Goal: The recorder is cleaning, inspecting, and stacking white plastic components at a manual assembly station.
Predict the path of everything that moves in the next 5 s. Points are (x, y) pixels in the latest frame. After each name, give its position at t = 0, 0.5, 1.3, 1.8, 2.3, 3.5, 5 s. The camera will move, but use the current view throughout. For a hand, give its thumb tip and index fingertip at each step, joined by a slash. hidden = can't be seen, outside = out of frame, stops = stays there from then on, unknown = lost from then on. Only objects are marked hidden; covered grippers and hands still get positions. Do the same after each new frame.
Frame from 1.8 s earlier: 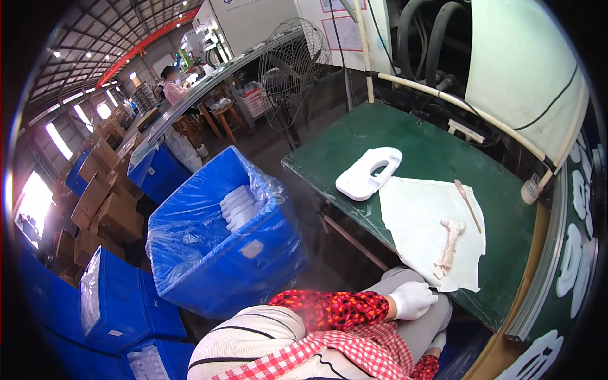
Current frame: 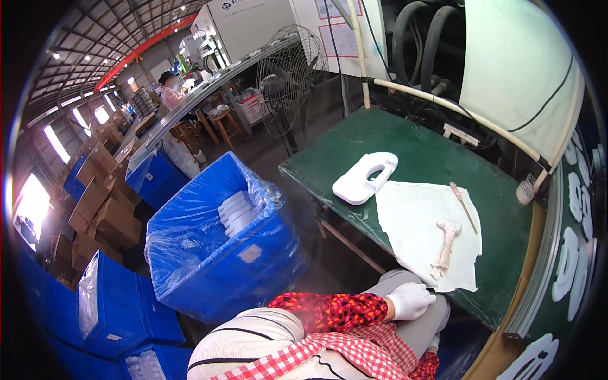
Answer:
white plastic handle shell half: (525, 360) (525, 360) (528, 369) (484, 364) (500, 285) (452, 257) (419, 269)
white plastic handle shell half: (578, 283) (578, 283) (578, 283) (578, 283) (575, 288) (453, 261) (419, 273)
left hand: (425, 305)/(423, 303) (421, 299)/(420, 296) (438, 312)/(441, 309) (435, 359)/(465, 345) (445, 286)/(441, 305) (433, 270)/(443, 253) (418, 254)/(406, 249)
right hand: (436, 328)/(433, 323) (403, 331)/(403, 332) (493, 373)/(513, 370) (447, 367)/(457, 350) unknown

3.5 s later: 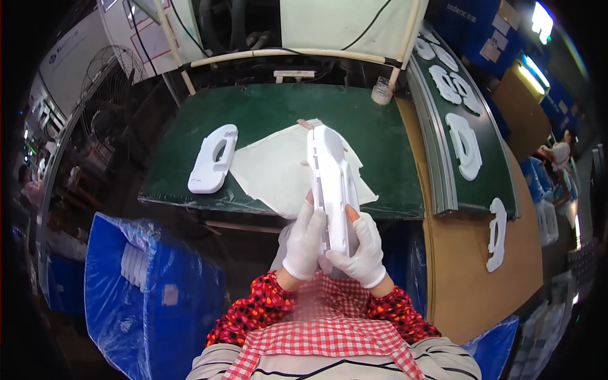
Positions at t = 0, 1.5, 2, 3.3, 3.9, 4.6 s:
white plastic handle shell half: (317, 195) (303, 219) (278, 181) (277, 182) (276, 177) (283, 197)
white plastic handle shell half: (333, 190) (313, 218) (278, 180) (279, 177) (275, 171) (285, 194)
cloth-wrapped mallet: hidden hidden (330, 169) (317, 181) (309, 231) (314, 246)
left hand: (317, 211)/(318, 190) (297, 203)/(285, 205) (268, 159)/(259, 171) (269, 156)/(258, 166) (261, 154)/(256, 155) (269, 178)/(284, 181)
right hand: (329, 250)/(350, 205) (347, 171)/(344, 180) (323, 160)/(325, 160) (327, 190)/(314, 198) (319, 230)/(310, 235) (328, 251)/(317, 258)

